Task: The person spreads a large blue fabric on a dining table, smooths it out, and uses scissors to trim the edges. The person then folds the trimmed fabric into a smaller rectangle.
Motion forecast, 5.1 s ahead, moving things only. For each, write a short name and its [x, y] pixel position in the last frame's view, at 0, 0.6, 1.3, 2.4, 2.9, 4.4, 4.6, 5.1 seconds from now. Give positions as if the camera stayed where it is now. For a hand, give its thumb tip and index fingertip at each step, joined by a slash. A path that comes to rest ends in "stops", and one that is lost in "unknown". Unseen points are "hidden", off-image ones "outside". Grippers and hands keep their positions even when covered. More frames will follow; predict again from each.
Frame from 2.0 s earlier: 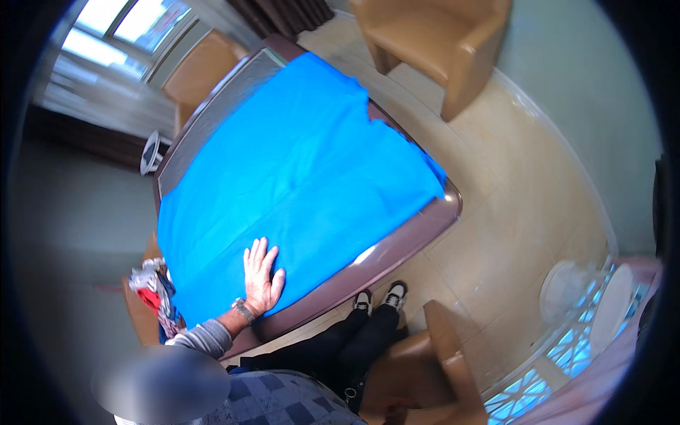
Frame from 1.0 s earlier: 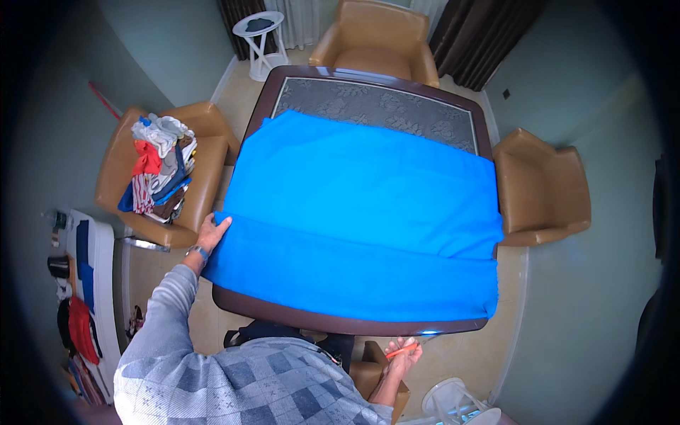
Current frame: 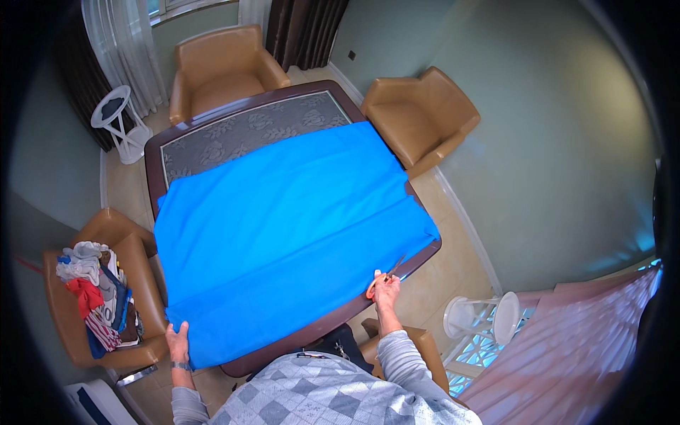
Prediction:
large blue fabric: [289, 234] [278, 242] [308, 217] [317, 208] [317, 208] [310, 217] [314, 215] [317, 216]
orange-handled scissors: [385, 277] [380, 286] [438, 269] [470, 227] [427, 173] [342, 107] [342, 106] [338, 111]
left hand: [183, 324]/[179, 320] [176, 332]/[171, 327] [351, 267]/[343, 248] [386, 215]/[370, 206] [394, 213]/[377, 208] [378, 148]/[373, 156] stops
right hand: [373, 270]/[383, 275] [368, 284]/[378, 284] [430, 267]/[433, 270] [466, 231]/[469, 229] [427, 180]/[423, 175] [350, 109]/[343, 114] stops

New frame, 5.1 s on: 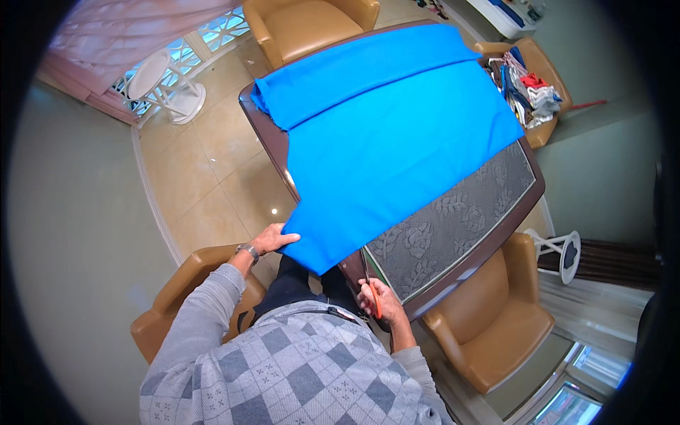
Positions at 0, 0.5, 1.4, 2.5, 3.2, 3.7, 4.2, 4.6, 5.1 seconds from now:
left hand: [299, 237]/[298, 232] [295, 246]/[297, 240] [331, 247]/[339, 252] [312, 252]/[315, 248] [325, 251]/[324, 254] [330, 255]/[329, 254] stops
right hand: [361, 285]/[360, 283] [364, 299]/[362, 295] [368, 292]/[368, 288] [373, 288]/[370, 286] [367, 285]/[366, 286] [365, 279]/[366, 281] [362, 275]/[362, 277] [361, 271]/[368, 279] [360, 269]/[368, 279]

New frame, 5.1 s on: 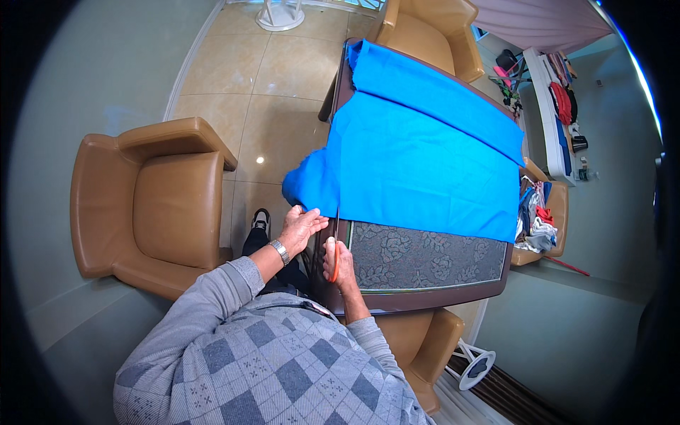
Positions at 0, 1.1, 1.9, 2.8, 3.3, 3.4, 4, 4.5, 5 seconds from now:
left hand: [317, 209]/[313, 209] [318, 211]/[313, 214] [328, 216]/[328, 213] stops
right hand: [329, 238]/[328, 252] [329, 233]/[331, 248] [328, 233]/[328, 247] [326, 232]/[326, 243] [328, 234]/[327, 240] [328, 234]/[328, 243] [329, 226]/[329, 241] [327, 228]/[331, 244] [331, 227]/[328, 238]

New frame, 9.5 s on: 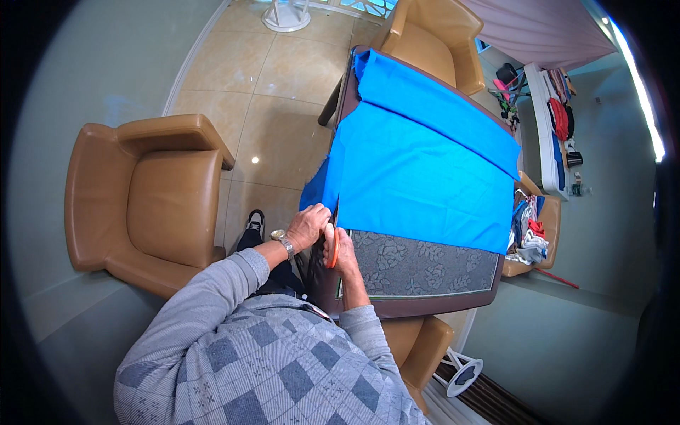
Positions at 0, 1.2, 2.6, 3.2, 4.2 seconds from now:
orange-handled scissors: [336, 229] [340, 223] [343, 216] stops
right hand: [324, 229]/[326, 236] [332, 217]/[330, 229] [335, 208]/[332, 221] stops

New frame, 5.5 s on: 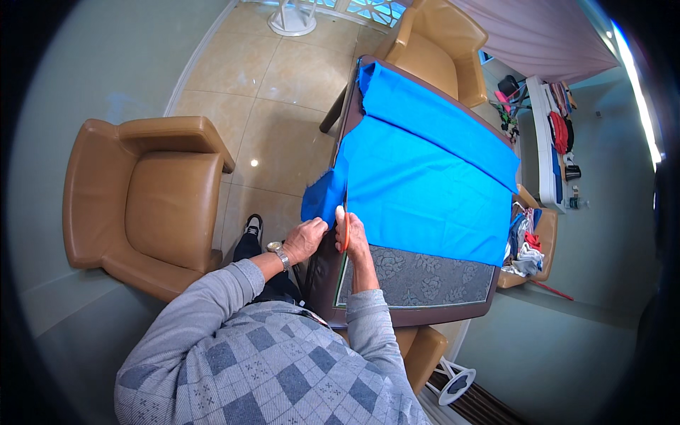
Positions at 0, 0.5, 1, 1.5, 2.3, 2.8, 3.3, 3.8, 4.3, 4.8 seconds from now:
orange-handled scissors: [346, 215] [347, 210] [348, 206] [349, 203] [349, 194] [351, 189] [350, 185] [352, 181] stops
right hand: [337, 206]/[338, 224] [337, 202]/[339, 219] [337, 199]/[341, 216] [339, 194]/[341, 212] [342, 186]/[343, 202] [343, 181]/[343, 198] [343, 176]/[344, 193] [344, 172]/[344, 190] stops

